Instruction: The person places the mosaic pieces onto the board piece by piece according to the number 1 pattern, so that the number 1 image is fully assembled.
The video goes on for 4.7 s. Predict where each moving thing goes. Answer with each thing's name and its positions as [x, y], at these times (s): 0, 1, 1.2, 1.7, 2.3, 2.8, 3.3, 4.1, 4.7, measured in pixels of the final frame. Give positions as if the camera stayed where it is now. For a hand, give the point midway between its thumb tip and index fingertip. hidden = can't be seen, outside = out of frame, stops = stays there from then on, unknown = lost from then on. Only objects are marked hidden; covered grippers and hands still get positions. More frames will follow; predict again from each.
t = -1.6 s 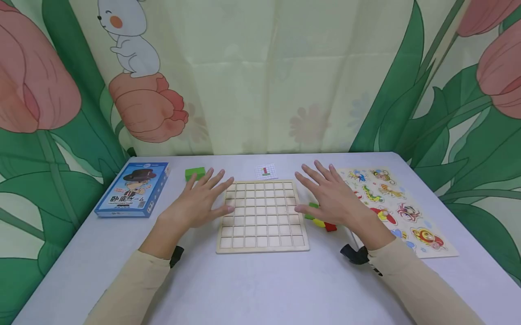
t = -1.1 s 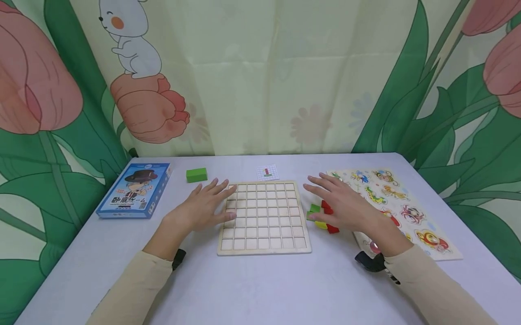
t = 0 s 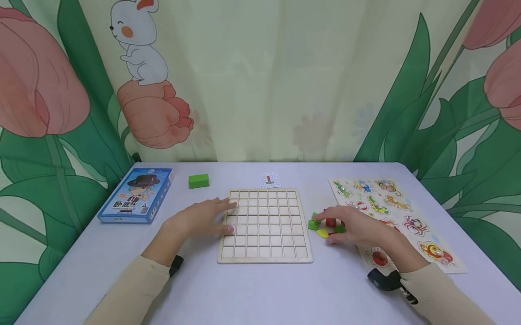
yellow mosaic piece: [322, 234] [322, 234] [323, 234] [322, 233] [319, 229] [311, 214] [305, 204] [288, 197] [272, 192]
right hand: [323, 231] [325, 240] [325, 239] [325, 238] [322, 231] [314, 216] [308, 208] [290, 199] [275, 195]

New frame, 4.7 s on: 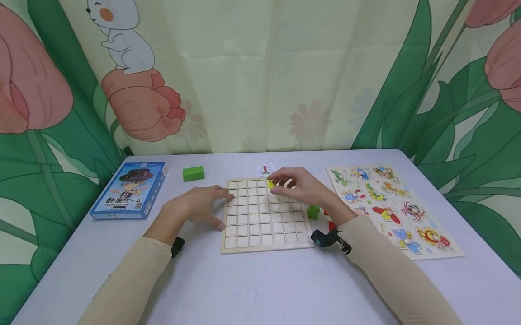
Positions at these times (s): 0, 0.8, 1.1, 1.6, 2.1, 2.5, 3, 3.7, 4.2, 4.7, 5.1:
yellow mosaic piece: [269, 184] [254, 182] [251, 186] [252, 189] stops
right hand: [273, 187] [256, 184] [253, 188] [254, 191] [252, 191] [252, 192] [255, 193] [283, 191] [304, 197] [319, 207] [327, 214]

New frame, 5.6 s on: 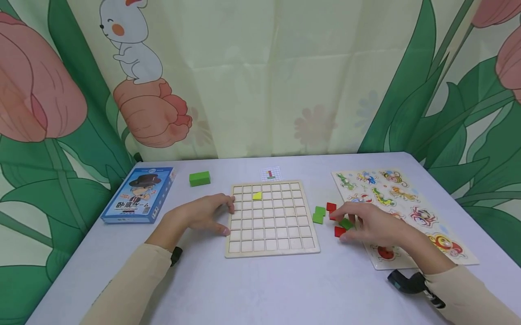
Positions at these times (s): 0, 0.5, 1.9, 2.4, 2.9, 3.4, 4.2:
red square mosaic piece: [339, 232] [340, 234] [327, 213] [312, 204] [299, 193] [291, 187] [275, 180]
right hand: [339, 230] [340, 237] [330, 216] [316, 206] [302, 196] [293, 191] [276, 183]

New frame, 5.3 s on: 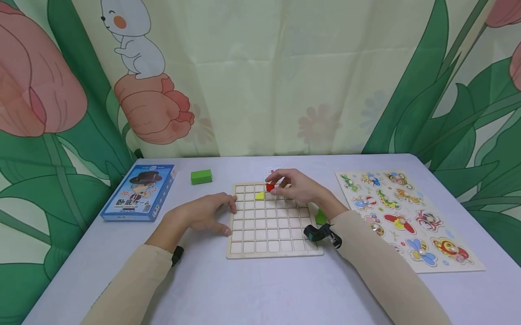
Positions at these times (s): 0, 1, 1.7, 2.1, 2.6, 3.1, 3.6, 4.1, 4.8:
right hand: [272, 189] [271, 194] [277, 192] [290, 192] [300, 198] [315, 202] [327, 208] [334, 207] [340, 217]

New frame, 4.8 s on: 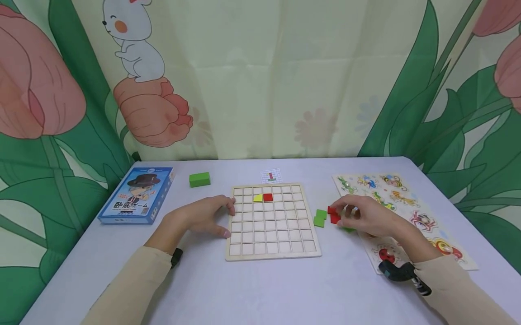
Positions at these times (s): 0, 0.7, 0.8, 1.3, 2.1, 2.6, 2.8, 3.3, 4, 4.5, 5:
red square mosaic piece: [335, 218] [335, 220] [335, 219] [331, 212] [320, 200] [312, 199] [309, 198] [301, 188] [291, 187] [278, 189] [272, 191]
right hand: [338, 218] [337, 219] [337, 219] [335, 213] [324, 203] [316, 201] [313, 199] [304, 191] [294, 188] [282, 192] [274, 194]

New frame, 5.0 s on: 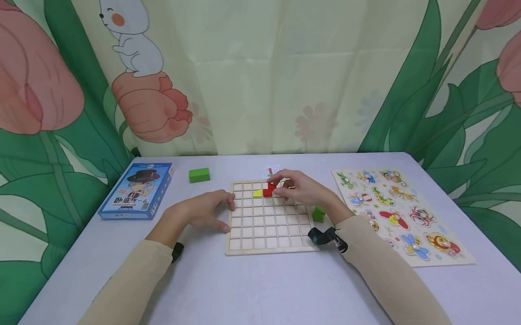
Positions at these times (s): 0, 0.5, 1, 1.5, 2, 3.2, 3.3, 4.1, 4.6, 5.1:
red square mosaic piece: [272, 187] [269, 192] [268, 195] [267, 199] stops
right hand: [274, 189] [271, 194] [269, 197] [270, 199] [270, 201] [280, 198] [283, 197] [297, 195] [307, 195] [315, 196]

